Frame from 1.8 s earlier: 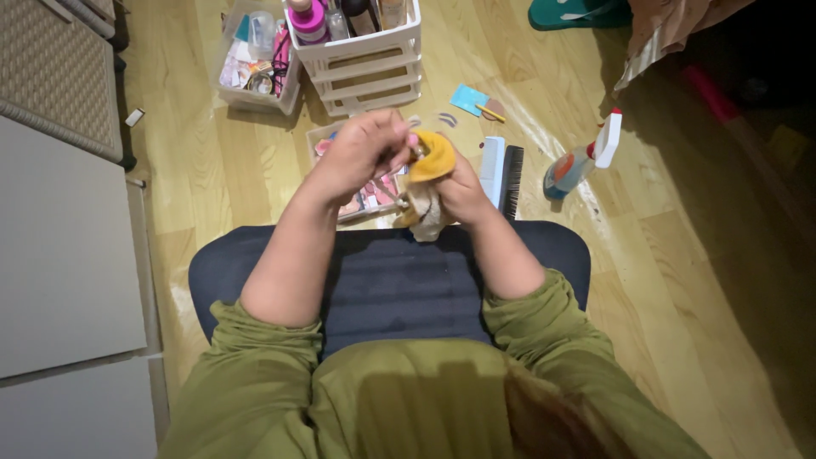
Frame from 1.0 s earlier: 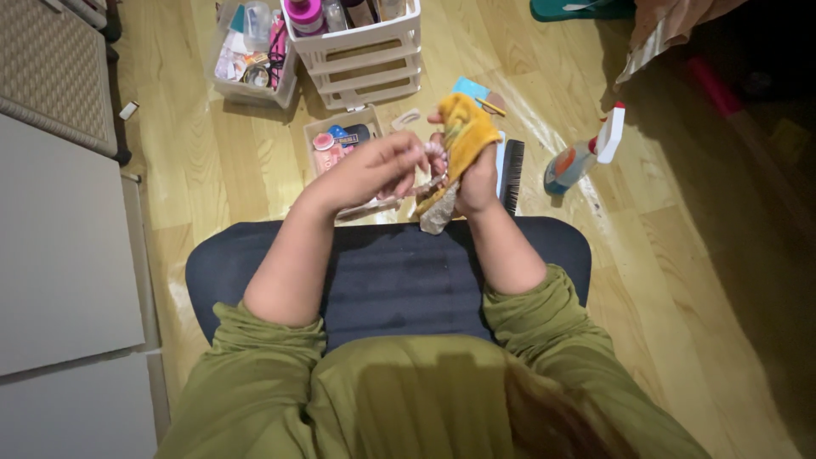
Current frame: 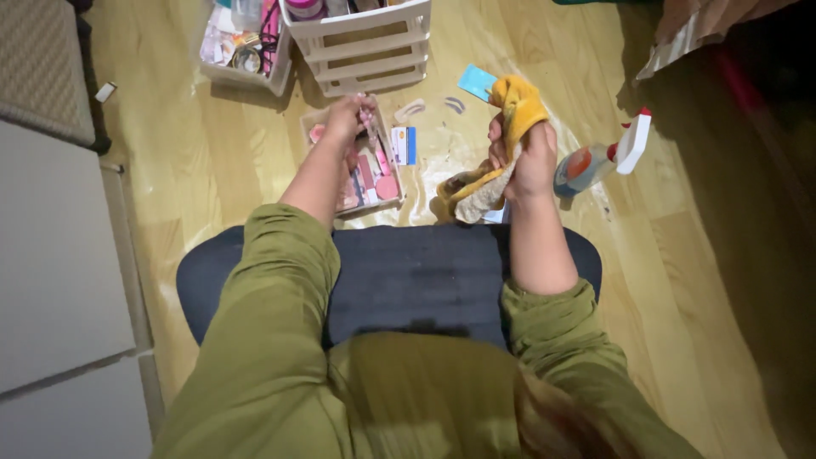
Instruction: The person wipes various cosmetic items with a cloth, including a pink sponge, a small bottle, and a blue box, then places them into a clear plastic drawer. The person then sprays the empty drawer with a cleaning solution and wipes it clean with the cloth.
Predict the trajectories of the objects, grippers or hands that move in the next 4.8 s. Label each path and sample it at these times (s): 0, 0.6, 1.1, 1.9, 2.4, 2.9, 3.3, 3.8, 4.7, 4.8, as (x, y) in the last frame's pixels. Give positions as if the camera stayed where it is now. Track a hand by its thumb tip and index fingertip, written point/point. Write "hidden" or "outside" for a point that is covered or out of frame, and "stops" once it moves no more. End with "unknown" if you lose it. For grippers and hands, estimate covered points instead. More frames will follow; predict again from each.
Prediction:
yellow and white cloth: (510, 134) (542, 118) (548, 117) (536, 122) (530, 127) (531, 126) (558, 130) (595, 150) (583, 140) (572, 136)
small curved hair clip: (409, 110) (409, 110) (440, 103) (431, 102) hidden hidden hidden hidden hidden hidden
small curved hair clip: (454, 105) (454, 105) (454, 105) (436, 106) hidden hidden hidden hidden hidden hidden
blue and white card: (403, 145) (403, 145) (403, 145) (403, 145) (403, 145) (403, 145) (403, 145) (403, 145) (445, 125) (448, 111)
left hand: (359, 96)/(372, 103) (399, 114)/(401, 100) (436, 108)/(429, 102) (426, 112)/(422, 104) (323, 122)/(319, 115) (323, 124)/(319, 119) (324, 126)/(320, 121) (395, 137)/(392, 118) (430, 124)/(426, 120) (438, 116)/(433, 117)
right hand: (535, 106)/(499, 102) (573, 91)/(530, 84) (576, 95)/(537, 86) (564, 96)/(531, 91) (560, 94)/(525, 88) (562, 95)/(525, 86) (605, 95)/(560, 83) (625, 106)/(582, 107) (619, 96)/(578, 88) (608, 96)/(570, 86)

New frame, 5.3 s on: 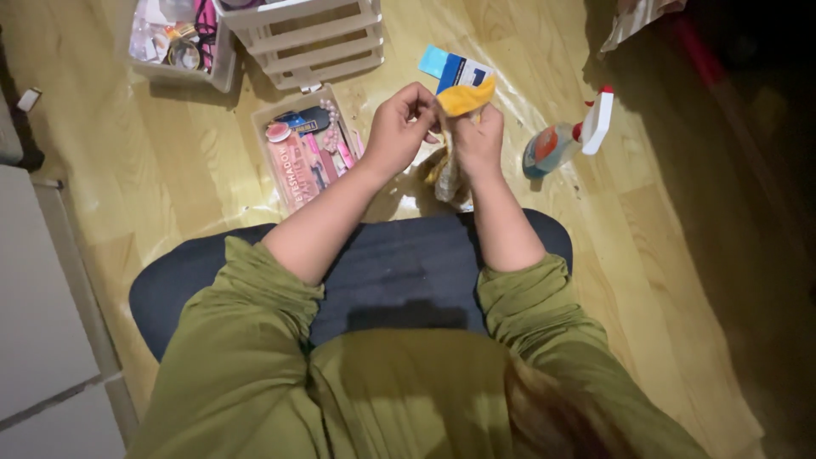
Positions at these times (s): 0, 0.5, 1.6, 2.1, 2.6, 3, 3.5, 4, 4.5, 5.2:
yellow and white cloth: (462, 108) (457, 106) (450, 131) (466, 124) (412, 132) (429, 116) (447, 151) (461, 159) (468, 160) (491, 152)
blue and white card: (464, 74) (435, 88) (371, 107) (377, 107) (385, 112) (404, 156) (272, 100) (280, 185) (291, 190) (291, 190)
left hand: (438, 107)/(436, 110) (424, 116)/(428, 76) (350, 85)/(374, 43) (361, 88)/(390, 61) (378, 119)/(412, 79) (403, 127)/(435, 87) (278, 76)/(281, 48) (291, 165)/(287, 155) (287, 161)/(279, 156) (369, 143)/(364, 132)
right hand: (455, 104)/(450, 105) (457, 103)/(460, 77) (455, 102)/(461, 76) (503, 97)/(473, 84) (415, 149)/(414, 138) (432, 128)/(435, 121) (459, 113)/(457, 113) (478, 109)/(481, 106) (482, 110)/(486, 106) (522, 99)/(525, 94)

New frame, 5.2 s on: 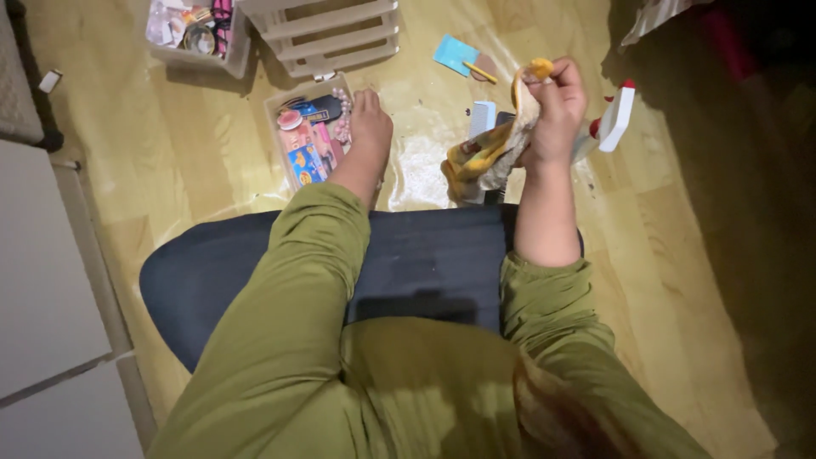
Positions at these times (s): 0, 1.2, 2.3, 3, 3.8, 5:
yellow and white cloth: (504, 138) (404, 160) (423, 146) (438, 140) (407, 198) (394, 153)
thin pink eyebrow razor: hidden (429, 63) hidden (402, 100) (305, 107) hidden
light blue sachet: (455, 55) (455, 55) (455, 55) (455, 55) (455, 55) (381, 59)
clear plastic drawer of cosmetics: (320, 138) (320, 138) (320, 138) (320, 138) (320, 138) (296, 126)
left hand: (377, 124)/(373, 113) (424, 73)/(425, 68) (436, 129)/(422, 130) (385, 133)/(385, 136) (305, 120)/(280, 122) (329, 98)/(310, 84)
right hand: (540, 82)/(543, 77) (435, 105)/(420, 114) (458, 85)/(445, 88) (493, 76)/(475, 68) (404, 168)/(403, 163) (432, 65)/(436, 48)

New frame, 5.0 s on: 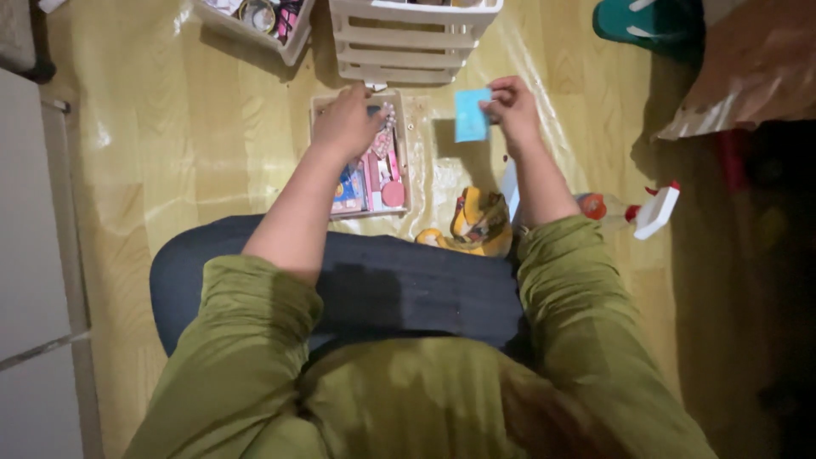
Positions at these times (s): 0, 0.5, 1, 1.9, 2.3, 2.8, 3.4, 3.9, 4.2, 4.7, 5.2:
light blue sachet: (472, 115) (364, 146) (328, 146) (403, 157) (403, 157) (403, 157) (403, 157) (403, 157) (403, 157) (403, 157) hidden
clear plastic drawer of cosmetics: (362, 156) (366, 165) (363, 160) (391, 149) (413, 134) (430, 97) (426, 82) (422, 65) (423, 55) (421, 31) (421, 18)
left hand: (379, 115)/(361, 94) (331, 127)/(331, 126) (333, 134)/(335, 129) (365, 98)/(361, 92) (369, 60)/(363, 58) (381, 55)/(386, 72) (371, 51)/(384, 58) (370, 46)/(377, 45) (364, 38)/(376, 43) (345, 36)/(344, 42) (362, 51)/(360, 51)
right hand: (486, 107)/(495, 92) (413, 124)/(408, 104) (394, 146)/(395, 124) (456, 146)/(459, 131) (461, 156)/(461, 140) (461, 140)/(458, 134) (443, 116)/(454, 114) (439, 107)/(452, 104) (443, 92)/(453, 87) (443, 46)/(433, 59) (433, 30)/(428, 25)

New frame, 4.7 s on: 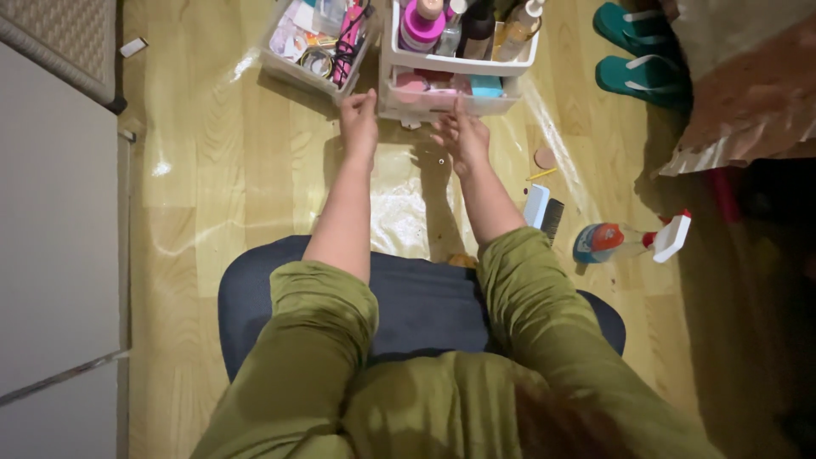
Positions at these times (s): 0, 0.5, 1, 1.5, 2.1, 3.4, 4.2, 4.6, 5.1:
yellow and white cloth: (462, 261) (462, 261) (491, 253) (507, 246) (557, 211) (544, 185) (402, 162) (402, 162) (401, 184)
left hand: (372, 93)/(369, 97) (385, 105)/(382, 104) (385, 113)/(377, 108) (427, 141)/(420, 126) (523, 170)/(523, 165) (509, 225)/(511, 215) (397, 100)/(391, 69) (402, 100)/(392, 88) (394, 100)/(386, 79)
right hand: (460, 103)/(449, 113) (452, 89)/(446, 85) (487, 247)/(504, 232) (532, 233)/(541, 229) (596, 207)/(617, 169) (572, 184)/(537, 163) (402, 108)/(391, 112) (405, 112)/(395, 110) (405, 156)/(398, 147)

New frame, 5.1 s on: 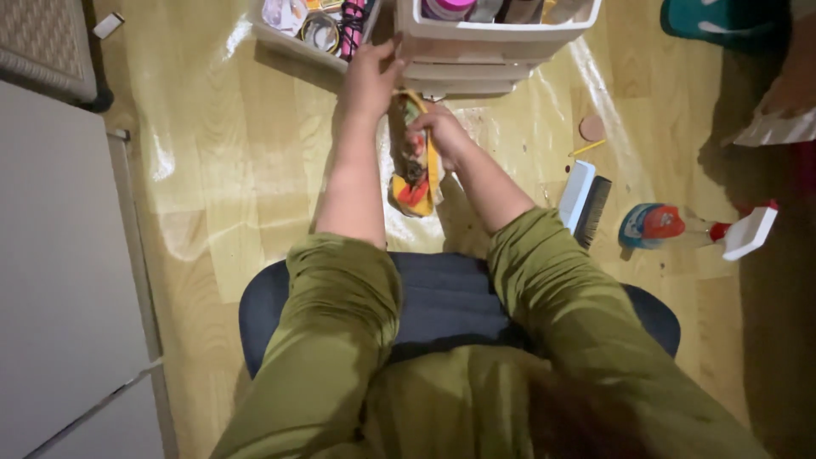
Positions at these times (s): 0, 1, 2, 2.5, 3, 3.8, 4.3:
yellow and white cloth: (413, 159) (404, 152) (412, 166) (469, 162) (469, 161) (493, 154) (501, 167)
left hand: (404, 58)/(394, 29) (405, 66)/(396, 38) (396, 68)/(392, 45) (393, 70)/(390, 48) (385, 75)/(388, 47) (389, 75)/(389, 47) (385, 75)/(384, 42)
right hand: (418, 125)/(410, 112) (412, 94)/(407, 91) (409, 111)/(407, 105) (478, 118)/(486, 105) (480, 113)/(489, 103) (515, 93)/(516, 93) (507, 151)/(522, 119)

